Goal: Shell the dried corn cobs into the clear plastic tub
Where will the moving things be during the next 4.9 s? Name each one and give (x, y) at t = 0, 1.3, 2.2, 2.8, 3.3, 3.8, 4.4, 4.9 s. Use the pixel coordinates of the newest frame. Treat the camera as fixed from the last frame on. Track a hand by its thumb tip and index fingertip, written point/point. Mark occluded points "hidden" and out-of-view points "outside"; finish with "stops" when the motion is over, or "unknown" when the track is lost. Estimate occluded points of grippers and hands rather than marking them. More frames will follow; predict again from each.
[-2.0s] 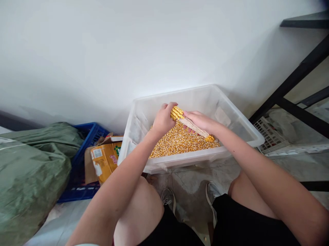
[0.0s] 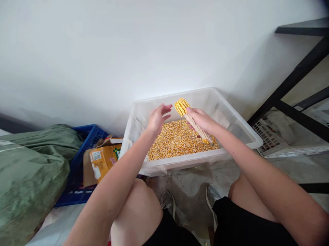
partly shelled corn cob: (192, 121) (166, 129) (169, 131) (168, 131) (169, 131) (170, 128) stops
red-handled screwdriver: hidden (197, 138) (183, 119) (182, 120) (181, 120) stops
left hand: (166, 103)/(171, 107) (166, 104)/(168, 110) (170, 105)/(170, 112) (172, 105)/(171, 112) (172, 103)/(172, 112) (169, 101)/(170, 110) (165, 100)/(169, 108) (168, 103)/(170, 110)
right hand: (186, 107)/(185, 117) (203, 139)/(201, 140) (183, 120)/(181, 120) (181, 122)/(183, 128) (182, 122)/(186, 131) (182, 120)/(182, 129) (180, 118)/(178, 126) (180, 121)/(179, 130)

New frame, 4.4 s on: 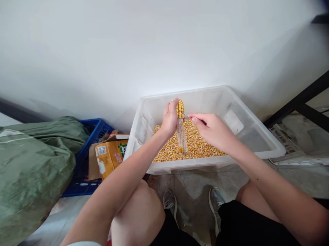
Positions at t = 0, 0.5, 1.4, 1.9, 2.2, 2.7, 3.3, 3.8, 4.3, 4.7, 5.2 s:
red-handled screwdriver: (193, 118) (192, 118) (193, 121) (197, 119) (196, 117) (196, 116) (199, 115) (202, 119) (200, 116) (199, 117) (201, 115)
left hand: (177, 97)/(179, 106) (180, 100)/(180, 109) (183, 102)/(183, 110) (184, 103)/(185, 111) (183, 101)/(184, 109) (180, 101)/(184, 111) (184, 103)/(184, 110) (190, 105)/(187, 113) (185, 103)/(184, 111) stops
right hand: (194, 118)/(190, 126) (193, 122)/(191, 131) (197, 124)/(196, 133) (198, 121)/(199, 131) (197, 119)/(197, 130) (197, 116)/(191, 120) (200, 117)/(198, 125) (203, 120)/(205, 130) (201, 116)/(198, 124) (200, 117)/(201, 127) (202, 115)/(207, 126)

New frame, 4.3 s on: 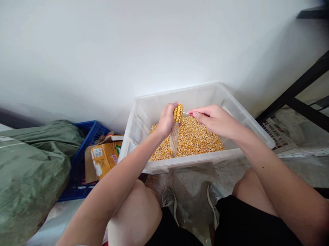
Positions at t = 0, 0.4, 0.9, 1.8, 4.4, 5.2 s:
red-handled screwdriver: (192, 114) (191, 115) (193, 113) (197, 115) (187, 121) (186, 121)
left hand: (177, 101)/(177, 110) (177, 102)/(177, 110) (179, 104)/(178, 110) (183, 104)/(181, 112) unknown
right hand: (192, 114)/(190, 122) (191, 115)/(193, 125) (193, 113)/(199, 124) (197, 117)/(199, 127) (187, 124)/(196, 130) (186, 123)/(192, 132)

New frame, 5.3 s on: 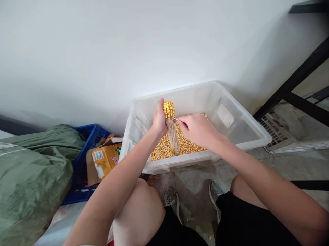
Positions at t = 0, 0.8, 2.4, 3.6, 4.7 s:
partly shelled corn cob: (171, 127) (178, 127) (178, 128) hidden (171, 131)
red-handled screwdriver: (179, 120) (191, 103) (189, 107) (189, 115) hidden
left hand: (162, 98)/(170, 107) (169, 97)/(178, 107) unknown
right hand: (182, 122)/(185, 131) (176, 113)/(189, 110) (175, 117)/(185, 112) (189, 116)/(190, 121) (189, 124)/(187, 120)

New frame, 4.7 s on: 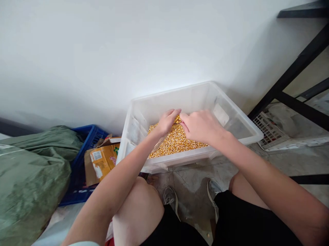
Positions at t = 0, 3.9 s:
left hand: (181, 109)/(178, 118) (170, 103)/(164, 108)

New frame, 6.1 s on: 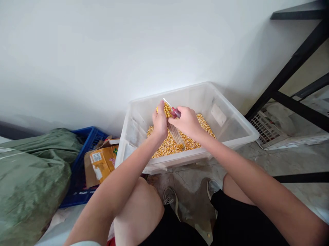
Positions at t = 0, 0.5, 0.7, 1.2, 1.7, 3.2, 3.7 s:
red-handled screwdriver: (173, 110) (180, 116) (179, 116) (177, 119) (178, 117) (176, 110) (176, 112)
left hand: (163, 101)/(167, 109) (156, 99)/(163, 107) (158, 99)/(164, 107) (156, 99)/(166, 104) (159, 97)/(171, 103) (160, 100)/(168, 106) (162, 99)/(166, 106)
right hand: (170, 118)/(176, 119) (178, 117)/(185, 126) (179, 118)/(185, 128) (175, 119)/(186, 126) (177, 118)/(186, 125) (175, 117)/(176, 118) (170, 119)/(177, 121)

